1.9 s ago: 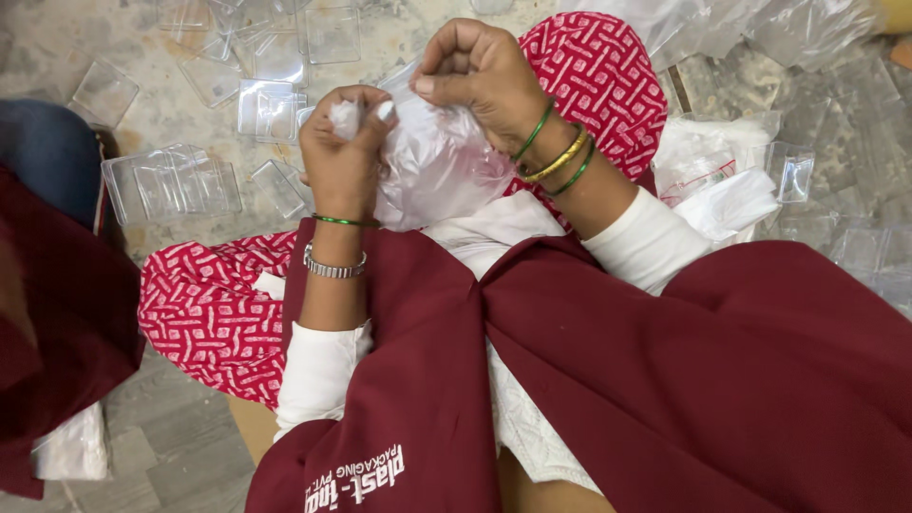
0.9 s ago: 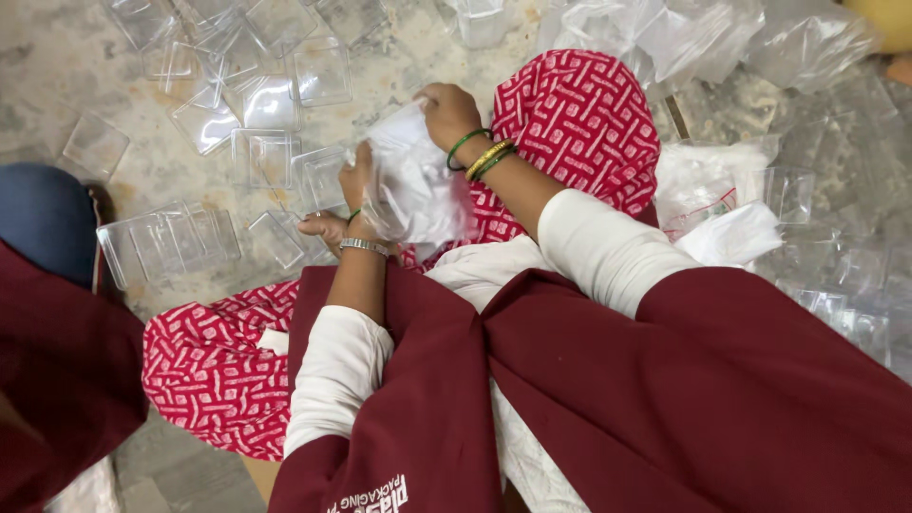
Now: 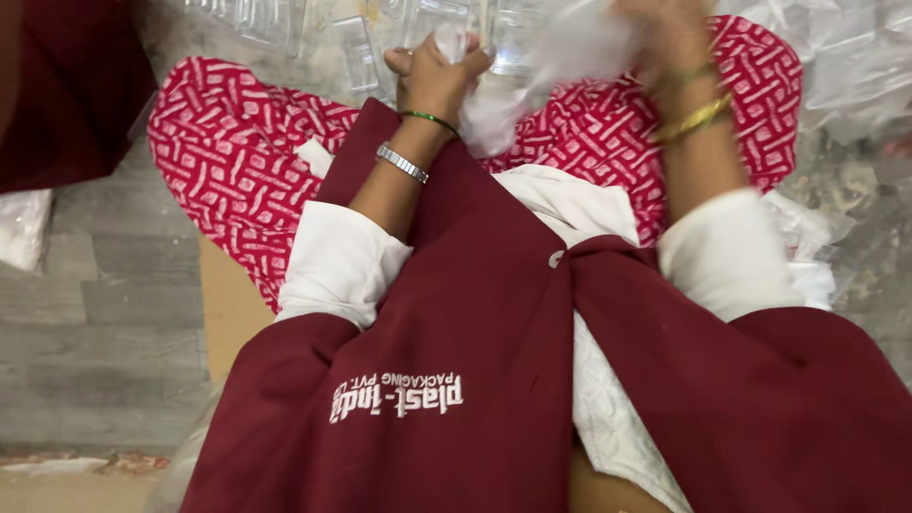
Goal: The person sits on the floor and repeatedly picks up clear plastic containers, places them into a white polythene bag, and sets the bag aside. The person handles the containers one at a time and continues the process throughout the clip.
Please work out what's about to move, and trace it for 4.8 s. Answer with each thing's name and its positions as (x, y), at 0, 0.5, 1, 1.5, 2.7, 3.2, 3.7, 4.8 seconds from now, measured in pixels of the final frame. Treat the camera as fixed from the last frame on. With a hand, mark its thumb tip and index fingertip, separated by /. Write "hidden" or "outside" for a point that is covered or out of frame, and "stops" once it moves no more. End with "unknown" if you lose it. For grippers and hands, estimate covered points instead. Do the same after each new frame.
bunch of white polythene bags: (482, 97) (496, 69) (515, 100) (506, 127) (476, 94) (504, 93) (501, 73) (497, 123)
translucent polythene bag: hidden hidden (549, 91) (549, 48) (565, 10) hidden hidden hidden
left hand: (489, 55)/(483, 42) (505, 24)/outside (518, 37)/(514, 26) (512, 33)/(513, 45) (455, 30)/(435, 21) (518, 19)/(524, 4) outside (500, 44)/(488, 33)

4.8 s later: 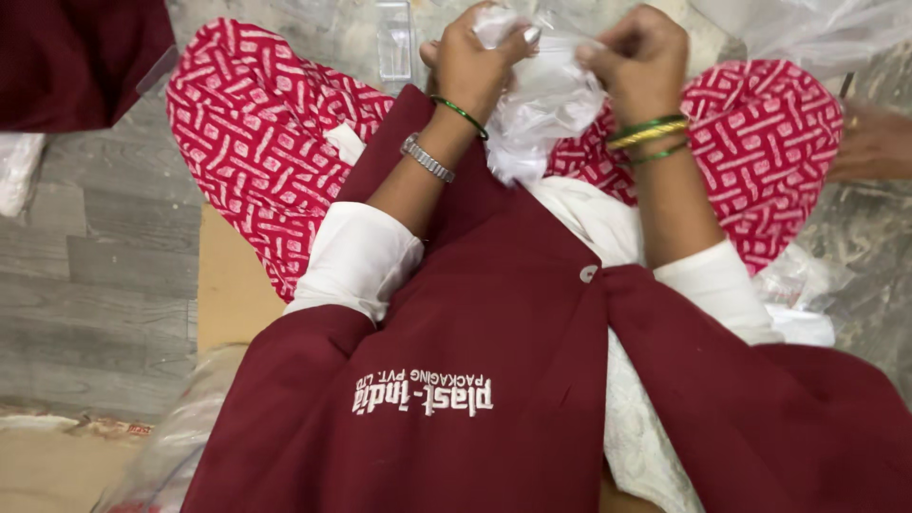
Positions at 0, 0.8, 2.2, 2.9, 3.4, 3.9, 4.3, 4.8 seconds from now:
bunch of white polythene bags: (519, 121) (534, 108) (309, 109) (437, 86) (517, 125) (511, 59) (585, 45) (560, 92)
translucent polythene bag: (556, 78) (565, 61) outside hidden hidden hidden hidden hidden
left hand: (534, 42)/(524, 28) outside (339, 72)/(323, 75) outside outside outside outside outside
right hand: (572, 51)/(591, 44) (589, 26)/(590, 21) outside unknown

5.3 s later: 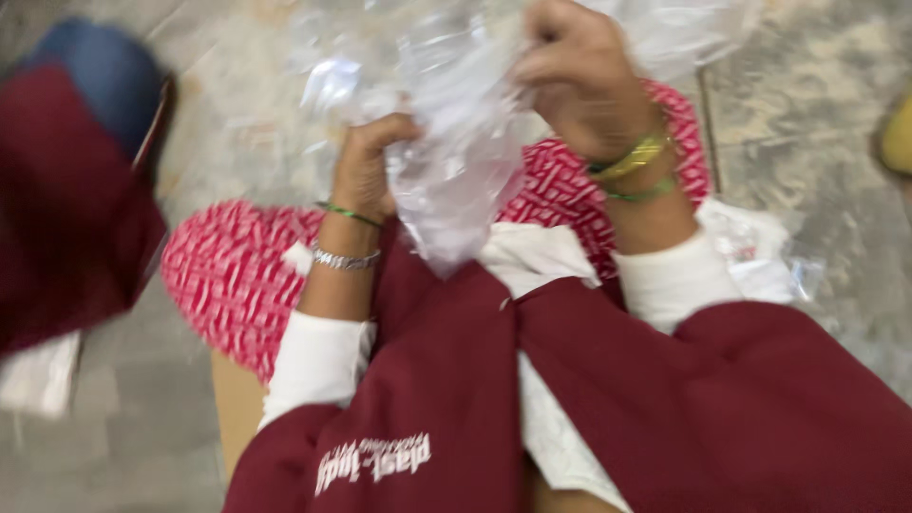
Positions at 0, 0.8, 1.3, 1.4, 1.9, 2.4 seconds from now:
bunch of white polythene bags: (442, 207) (431, 224) (485, 262) (472, 264) (425, 211) (415, 208)
translucent polythene bag: (463, 121) (460, 139) (458, 177) (471, 201) (527, 118) (689, 20)
left hand: (410, 113)/(412, 109) (387, 92)/(398, 99) (395, 151)/(437, 125) (435, 130)/(439, 144) (418, 134)/(409, 112) (418, 135)/(412, 115)
right hand: (526, 50)/(520, 34) (486, 98)/(447, 102) (532, 126)/(505, 112) (522, 151)/(494, 138) (531, 65)/(521, 64) outside

